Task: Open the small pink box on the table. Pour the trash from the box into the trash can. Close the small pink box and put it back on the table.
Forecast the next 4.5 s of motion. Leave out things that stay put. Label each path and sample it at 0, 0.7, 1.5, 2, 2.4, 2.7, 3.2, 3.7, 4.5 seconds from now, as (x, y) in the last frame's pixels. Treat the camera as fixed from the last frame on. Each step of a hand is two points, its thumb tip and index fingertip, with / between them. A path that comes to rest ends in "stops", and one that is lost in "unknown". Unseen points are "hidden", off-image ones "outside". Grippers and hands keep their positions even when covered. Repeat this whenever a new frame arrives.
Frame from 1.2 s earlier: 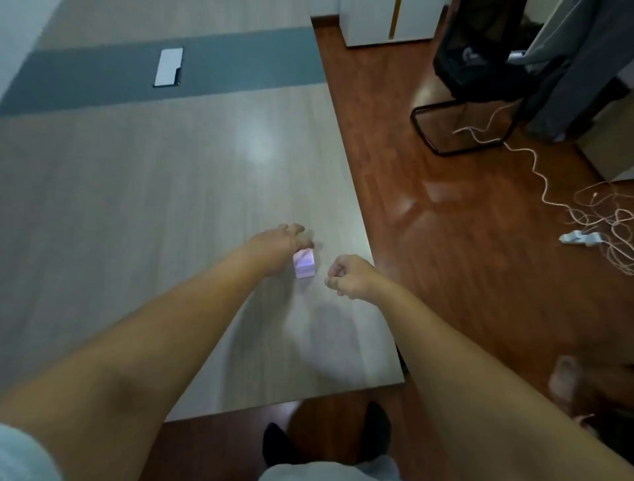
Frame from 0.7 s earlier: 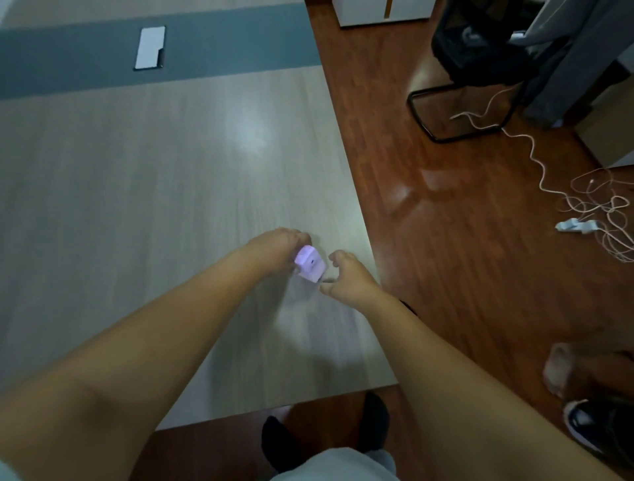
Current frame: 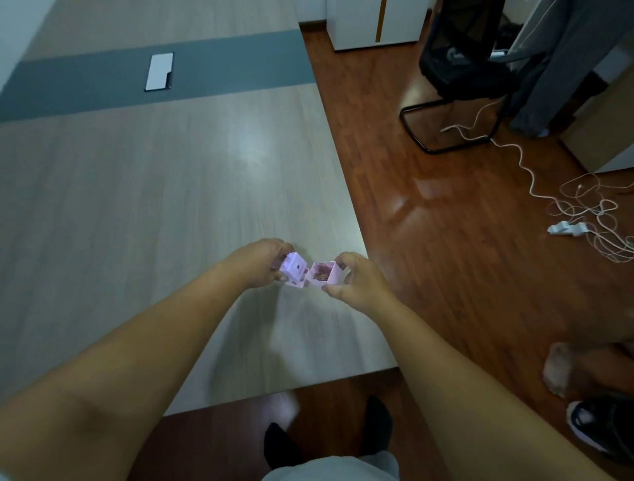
pink box-shaped pencil sharpener body: (292, 267) (353, 273) (345, 272) (345, 272) (345, 272) (345, 272) (345, 272) (345, 272) (353, 271)
small translucent pink shavings drawer: (323, 274) (421, 297) (474, 317) (442, 327) (406, 327) (403, 330) (422, 318) (449, 289) (396, 280)
left hand: (283, 278)/(290, 261) (350, 277)/(356, 261) (442, 328)/(446, 327) (416, 342)/(417, 341) (385, 344)/(387, 342) (383, 337)/(386, 338) (405, 334)/(408, 334) (435, 296)/(439, 292) (354, 287)/(356, 267)
right hand: (326, 288)/(336, 275) (416, 316)/(425, 299) (474, 335)/(480, 319) (447, 341)/(448, 329) (405, 325)/(416, 334) (404, 319)/(410, 332) (428, 332)/(430, 322) (459, 308)/(458, 295) (406, 298)/(401, 281)

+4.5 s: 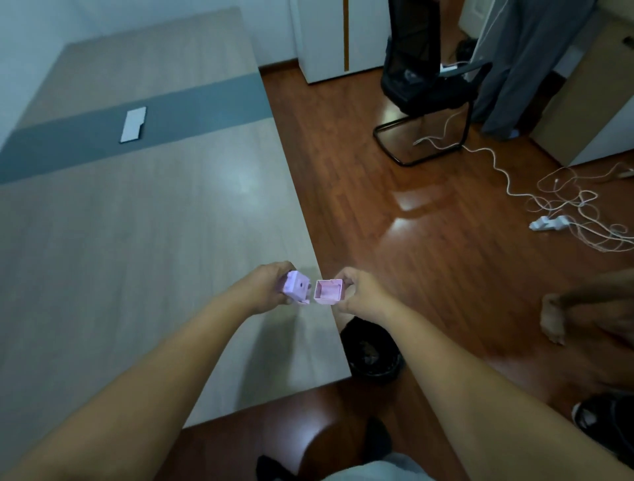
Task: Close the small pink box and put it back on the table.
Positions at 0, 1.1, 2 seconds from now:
pink box-shaped pencil sharpener body: (296, 287) (183, 290) (196, 294)
small translucent pink shavings drawer: (329, 291) (206, 291) (210, 304)
left hand: (291, 301)/(294, 282) (174, 309)/(176, 284) (187, 310)/(190, 285)
right hand: (341, 307)/(336, 291) (204, 304)/(209, 286) (201, 315)/(216, 294)

